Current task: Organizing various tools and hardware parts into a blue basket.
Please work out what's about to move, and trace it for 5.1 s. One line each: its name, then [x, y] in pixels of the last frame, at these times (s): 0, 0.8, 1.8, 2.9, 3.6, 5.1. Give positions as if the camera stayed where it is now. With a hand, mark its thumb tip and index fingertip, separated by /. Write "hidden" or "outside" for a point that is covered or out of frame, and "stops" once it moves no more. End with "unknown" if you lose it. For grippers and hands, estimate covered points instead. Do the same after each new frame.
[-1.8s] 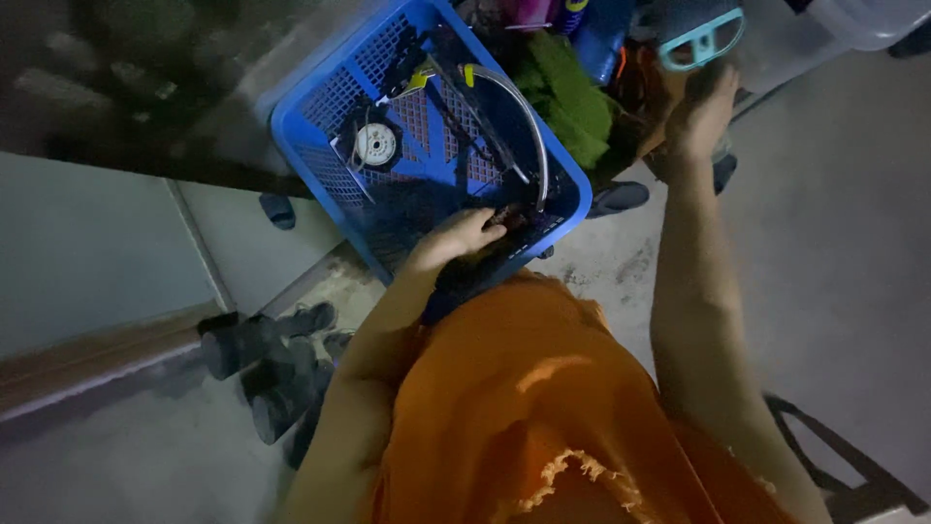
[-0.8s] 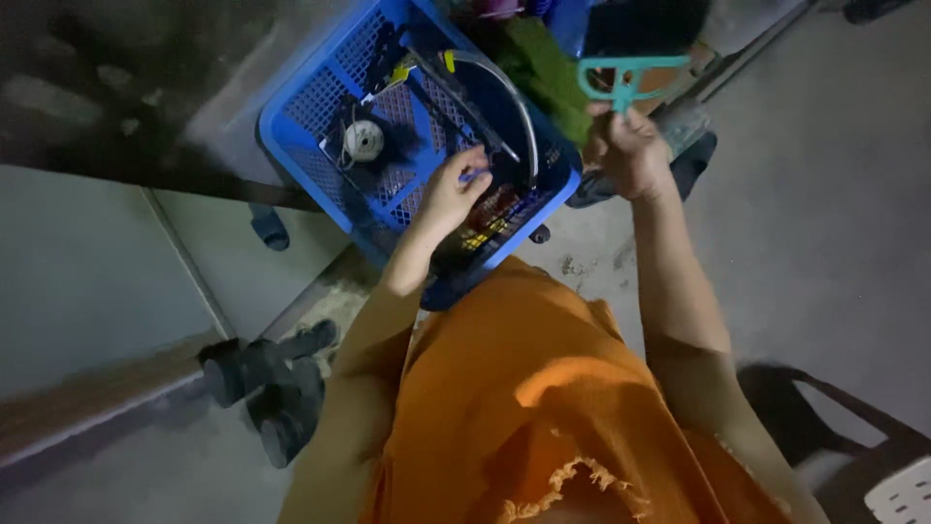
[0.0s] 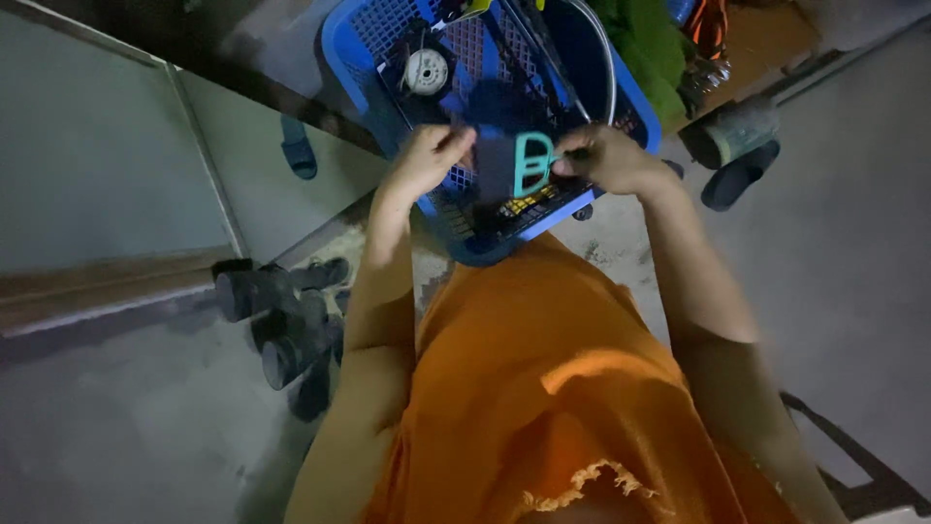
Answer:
teal-handled brush: [527, 164] [516, 198] [511, 168] stops
green cloth: [643, 55] [643, 55] outside outside stops
black lighter: hidden hidden hidden [652, 10] [722, 68] hidden
left hand: [472, 134]/[470, 152] [498, 159]/[481, 174] [524, 155]/[517, 132] stops
right hand: [556, 169]/[550, 161] [543, 203]/[530, 194] outside [648, 32]/[650, 22] [716, 87]/[719, 77] [692, 43]/[706, 21]

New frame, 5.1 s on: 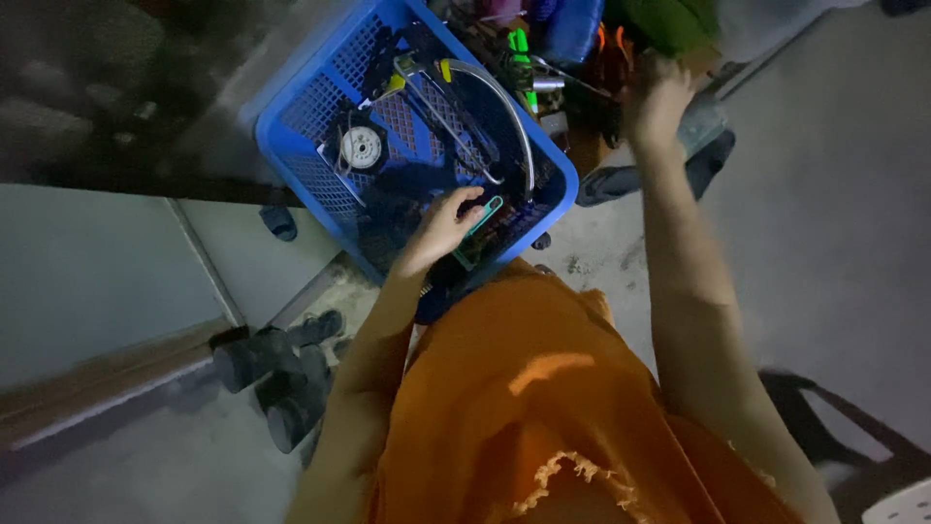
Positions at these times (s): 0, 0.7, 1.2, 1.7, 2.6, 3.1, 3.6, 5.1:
bunch of rusty metal hex keys: [573, 103] [573, 103] [573, 103] [541, 97] [596, 92] [722, 270] [878, 348] hidden
left hand: [480, 208]/[479, 190] [477, 205]/[475, 187] [487, 199]/[487, 177] [533, 106]/[507, 49] [596, 65]/[611, 70] [727, 259]/[777, 258] [911, 338]/outside outside
right hand: [628, 82]/[638, 61] [563, 71]/[563, 40] unknown

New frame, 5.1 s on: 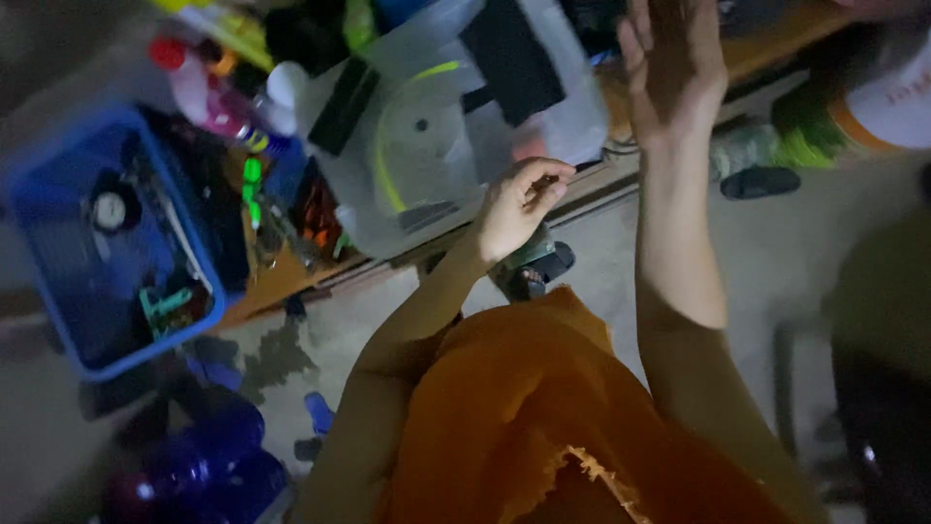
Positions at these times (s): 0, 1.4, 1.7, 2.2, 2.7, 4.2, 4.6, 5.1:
metal coil spring: hidden [241, 224] [222, 225] [200, 231] [180, 237] [98, 214] [82, 210] [130, 204]
silver open-end wrench: [291, 125] [291, 125] [291, 125] [203, 106] [185, 184] [193, 234] [185, 220] [185, 220]
left hand: [562, 185]/[570, 170] [257, 264]/[255, 244] [215, 234]/[218, 217] [193, 230]/[197, 213] [160, 232]/[177, 215] [89, 214]/[87, 202] [72, 209]/[70, 197] [120, 201]/[123, 191]
right hand: [708, 20]/outside [314, 187]/[307, 174] [345, 160]/[348, 157] [207, 142]/[203, 138] [174, 198]/[180, 191] [181, 237]/[178, 227] [175, 234]/[164, 221] [305, 156]/[292, 146]

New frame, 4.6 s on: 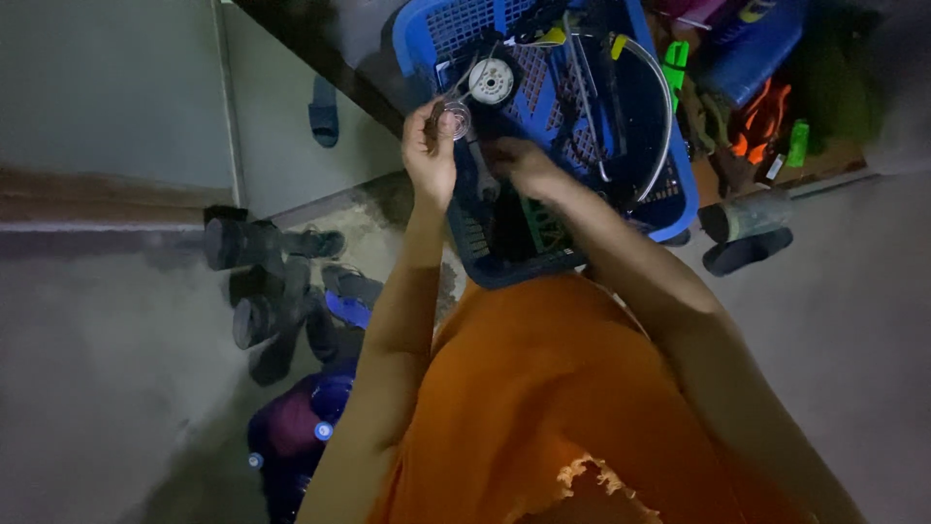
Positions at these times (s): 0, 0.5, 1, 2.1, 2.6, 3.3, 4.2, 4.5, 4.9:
metal coil spring: [454, 119] [498, 123] [611, 137] [480, 125] [496, 128] [608, 134] [448, 123] [446, 133] [469, 125]
small dark metal tool: hidden hidden [721, 104] [634, 48] [517, 145] hidden hidden hidden hidden
yellow-handled pliers: [719, 131] [719, 131] [719, 131] [719, 131] [719, 131] [719, 131] [565, 126] [516, 119] [517, 111]
left hand: [448, 117]/[443, 102] [493, 116]/[492, 106] [609, 132]/[610, 118] [469, 122]/[464, 119] [488, 123]/[484, 110] [608, 130]/[608, 113] [435, 111]/[432, 103] [439, 126]/[432, 111] [467, 121]/[463, 108]
right hand: [493, 165]/[481, 146] [757, 101]/[764, 85] [708, 128]/[711, 112] [631, 81]/[631, 76] [514, 141]/[508, 133] [728, 149]/[734, 136] [611, 117]/[591, 94] [535, 116]/[510, 110] [513, 129]/[488, 128]

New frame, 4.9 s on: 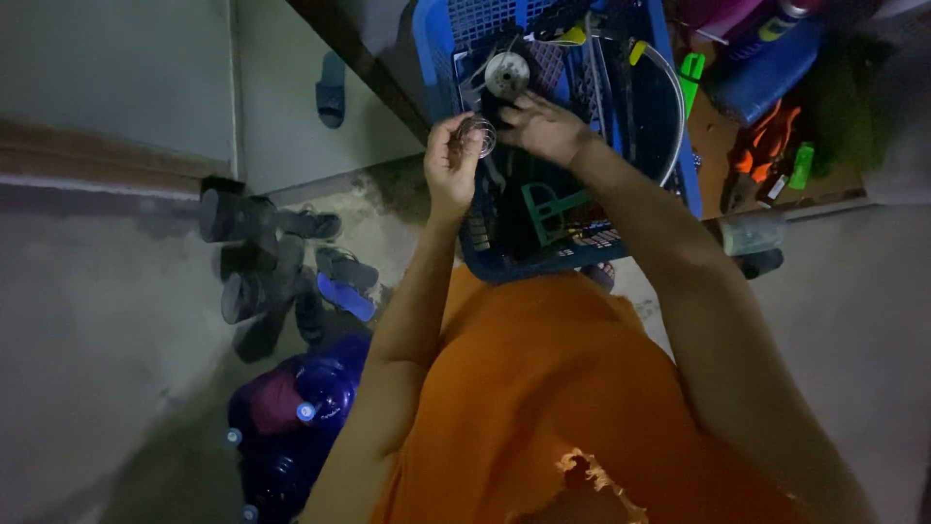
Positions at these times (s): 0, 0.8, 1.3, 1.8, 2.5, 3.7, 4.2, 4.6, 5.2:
metal coil spring: [477, 137] [467, 130] [534, 156] [526, 148] [517, 142] [528, 179] [527, 178] [535, 186] [515, 165]
yellow-handled pliers: [527, 123] [530, 106] [546, 109] [564, 112] [564, 112] hidden hidden hidden hidden
orange-handled pliers: [765, 147] [765, 147] [765, 147] [788, 129] [838, 89] [564, 139] [579, 118] stops
green-handled saw: [691, 79] [691, 79] [691, 79] [691, 79] [691, 79] [691, 79] [691, 79] [691, 79] [737, 37]
left hand: [475, 133]/[472, 118] [462, 128]/[458, 113] [531, 151]/[528, 134] [520, 141]/[518, 130] [507, 134]/[507, 122] [532, 156]/[531, 159] [534, 155]/[531, 164] [549, 172]/[557, 164] [519, 143]/[523, 144]
right hand: [521, 141]/[496, 137] [531, 135]/[539, 121] [556, 125]/[557, 122] [752, 119]/[773, 93] [785, 124]/[809, 98] [563, 143]/[551, 128] [687, 104]/[687, 103] [659, 109]/[669, 86] [735, 62]/[734, 59]

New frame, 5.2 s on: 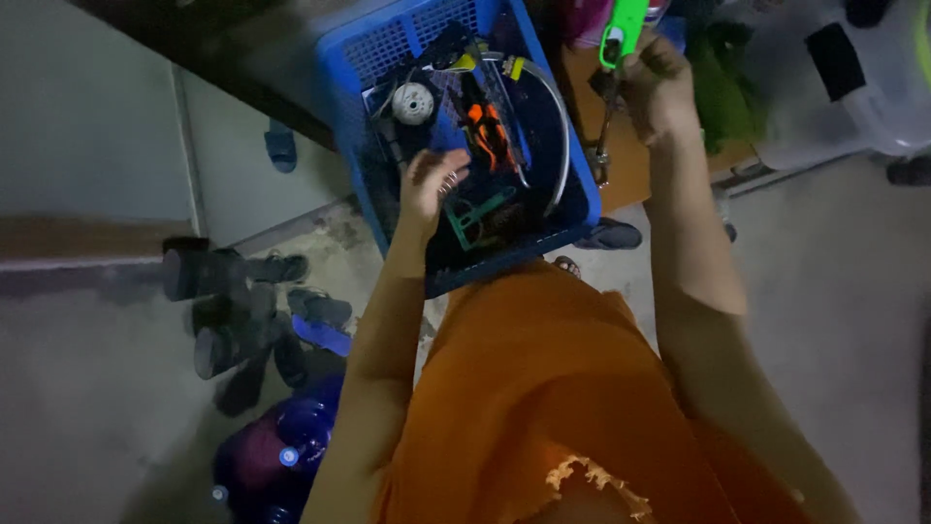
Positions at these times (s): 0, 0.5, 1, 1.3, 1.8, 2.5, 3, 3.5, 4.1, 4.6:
metal coil spring: [449, 182] [439, 178] [445, 183] [446, 183] [448, 179] [411, 175] [391, 196] [399, 186] [415, 177] [395, 178]
green-handled saw: [621, 36] [589, 86] [531, 154] [517, 161] [516, 138] stops
silver padlock: hidden hidden hidden hidden [588, 158] hidden hidden [468, 167] [439, 163] [439, 163]
left hand: [448, 161]/[453, 161] [430, 156]/[432, 155] [437, 160]/[439, 164] [440, 161]/[441, 163] [443, 158]/[442, 159] [395, 153]/[403, 154] [373, 175]/[382, 176] [376, 176]/[383, 168] [414, 167]/[404, 158] [385, 163]/[379, 158]
right hand: [627, 59]/[625, 56] [570, 72]/[579, 50] [537, 157]/[523, 147] [544, 147]/[511, 137] [602, 154]/[612, 131] [594, 126]/[601, 108] [519, 181]/[498, 166] [484, 178]/[468, 157] [550, 95]/[540, 74] [584, 135]/[579, 117]

